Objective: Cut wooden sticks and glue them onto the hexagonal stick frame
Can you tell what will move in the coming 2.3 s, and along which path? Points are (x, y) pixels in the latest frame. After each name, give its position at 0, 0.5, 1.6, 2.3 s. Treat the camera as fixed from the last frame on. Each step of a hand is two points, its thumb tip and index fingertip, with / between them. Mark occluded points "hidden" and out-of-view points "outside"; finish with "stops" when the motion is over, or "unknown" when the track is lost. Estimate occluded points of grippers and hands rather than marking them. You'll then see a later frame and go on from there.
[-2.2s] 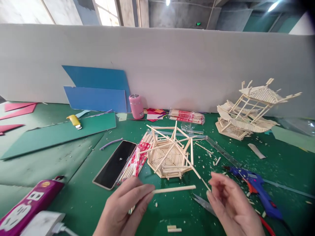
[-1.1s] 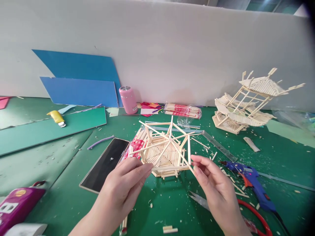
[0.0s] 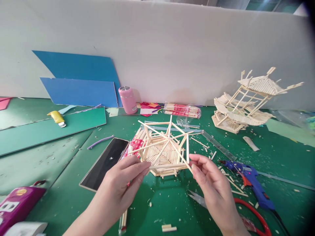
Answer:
left hand: (143, 172)/(153, 169) (143, 172)/(154, 169) (149, 173)/(157, 173) (153, 172)/(152, 187)
right hand: (194, 168)/(190, 159) (194, 167)/(189, 159) (185, 165)/(189, 158) (187, 164)/(191, 158)

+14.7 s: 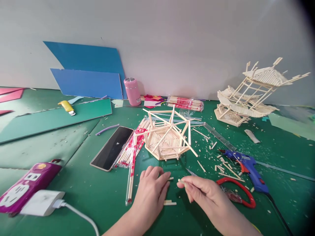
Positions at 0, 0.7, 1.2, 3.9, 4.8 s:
wooden stick: (171, 179) (182, 206) (198, 223) (173, 183) (165, 147)
left hand: (169, 181)/(173, 178) (182, 194)/(191, 203) (199, 228)/(201, 229) (170, 185)/(174, 194) (159, 151)/(162, 145)
right hand: (186, 183)/(184, 199) (190, 178)/(183, 175) (190, 185)/(185, 181) (181, 180)/(177, 180) (180, 147)/(174, 150)

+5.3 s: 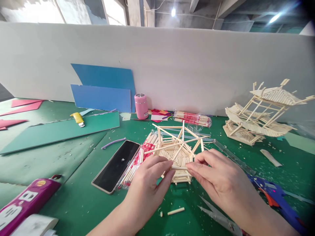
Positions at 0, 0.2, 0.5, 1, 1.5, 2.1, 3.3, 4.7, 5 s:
wooden stick: (179, 168) (180, 168) (184, 167) (190, 167) (180, 168) (181, 167) (191, 166) (183, 168) (184, 167)
left hand: (172, 170)/(176, 168) (173, 170)/(179, 168) (172, 170)/(181, 169) (172, 170)/(182, 170) (173, 171)/(177, 162) (171, 171)/(177, 167) (178, 165)/(184, 171) (173, 170)/(181, 165) (174, 169)/(182, 168)
right hand: (198, 168)/(192, 174) (200, 169)/(190, 173) (201, 167)/(190, 162) (221, 164)/(209, 156) (195, 169)/(189, 171) (197, 166)/(191, 170) (219, 159)/(207, 154) (200, 167)/(193, 167) (199, 167)/(194, 170)

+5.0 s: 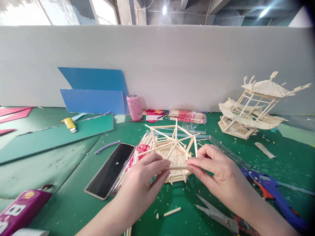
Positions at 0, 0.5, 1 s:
wooden stick: (177, 167) (181, 166) (189, 164)
left hand: (166, 171)/(175, 169) (174, 168)/(181, 168) (180, 164)/(186, 172)
right hand: (192, 166)/(187, 170) (192, 166)/(185, 166) (207, 173)/(199, 152)

